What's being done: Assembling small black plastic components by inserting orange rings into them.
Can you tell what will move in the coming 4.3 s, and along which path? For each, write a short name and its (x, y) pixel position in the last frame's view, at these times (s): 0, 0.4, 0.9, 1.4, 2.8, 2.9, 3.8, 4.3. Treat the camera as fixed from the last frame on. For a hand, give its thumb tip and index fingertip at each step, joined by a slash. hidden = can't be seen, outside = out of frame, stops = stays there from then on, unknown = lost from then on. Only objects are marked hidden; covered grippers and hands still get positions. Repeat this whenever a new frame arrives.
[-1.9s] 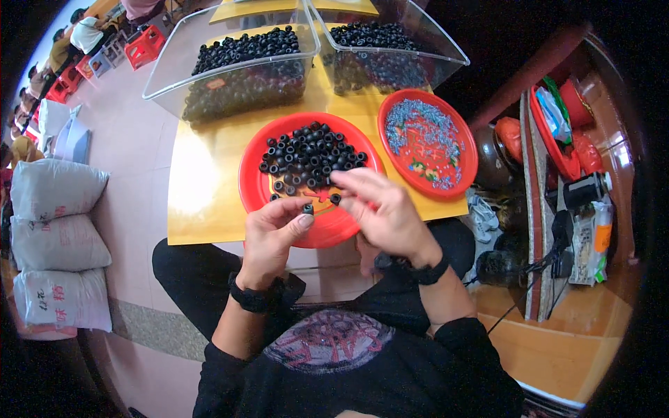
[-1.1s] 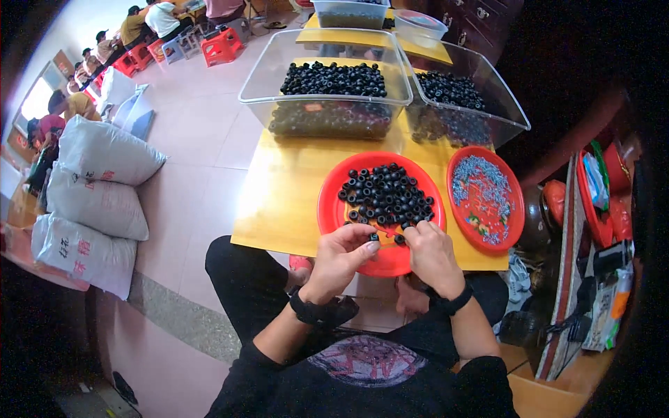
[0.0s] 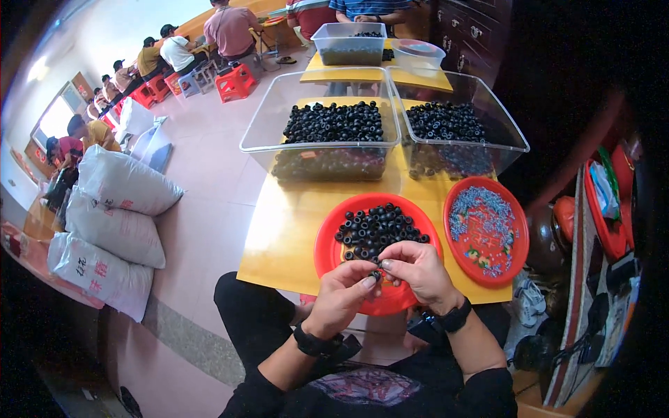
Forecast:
left hand: (372, 280)/(376, 266) (371, 284)/(377, 269) (367, 277)/(371, 267) (371, 284)/(373, 274) (371, 290)/(373, 280) (370, 290)/(374, 279) (364, 276)/(369, 258) (353, 276)/(357, 267)
right hand: (387, 263)/(381, 260) (390, 271)/(383, 268) (385, 275)/(385, 270) (389, 277)/(387, 274) (380, 288)/(369, 281) (380, 290)/(361, 279) (370, 281)/(357, 277) (463, 115)/(453, 119)

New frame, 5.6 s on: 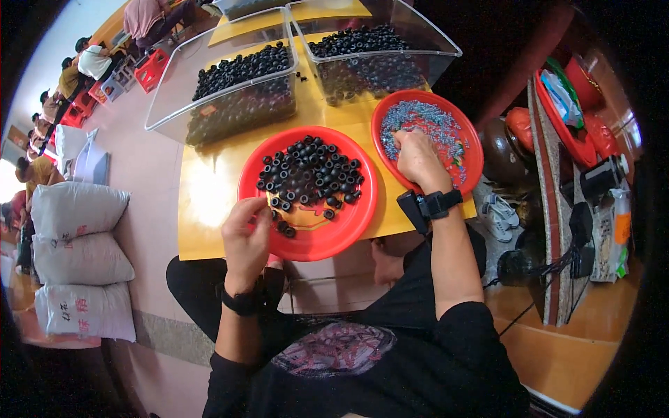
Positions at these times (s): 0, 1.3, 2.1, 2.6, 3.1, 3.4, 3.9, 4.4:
small black plastic component: (275, 216) (292, 218) (291, 220) (294, 222) (297, 225) (286, 219) (281, 218) (290, 218)
left hand: (266, 209)/(266, 202) (290, 220)/(292, 208) (281, 222)/(292, 208) (280, 224)/(292, 210) (287, 226)/(296, 213) (274, 219)/(281, 211) (274, 223)/(276, 209) (283, 222)/(285, 210)
right hand: (407, 147)/(401, 142) (420, 153)/(417, 145) (395, 150)/(395, 148) (316, 213)/(314, 211) (311, 219)/(306, 214) (334, 193)/(331, 180) (324, 196)/(324, 196) (325, 195)/(326, 196)

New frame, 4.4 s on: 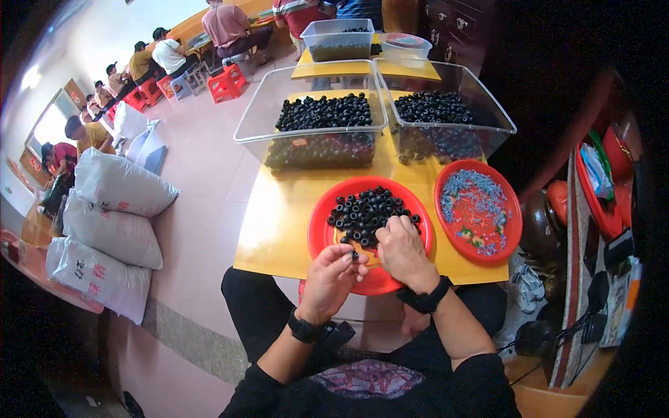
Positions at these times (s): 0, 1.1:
right hand: (386, 242)/(386, 242) (369, 250)/(363, 249)

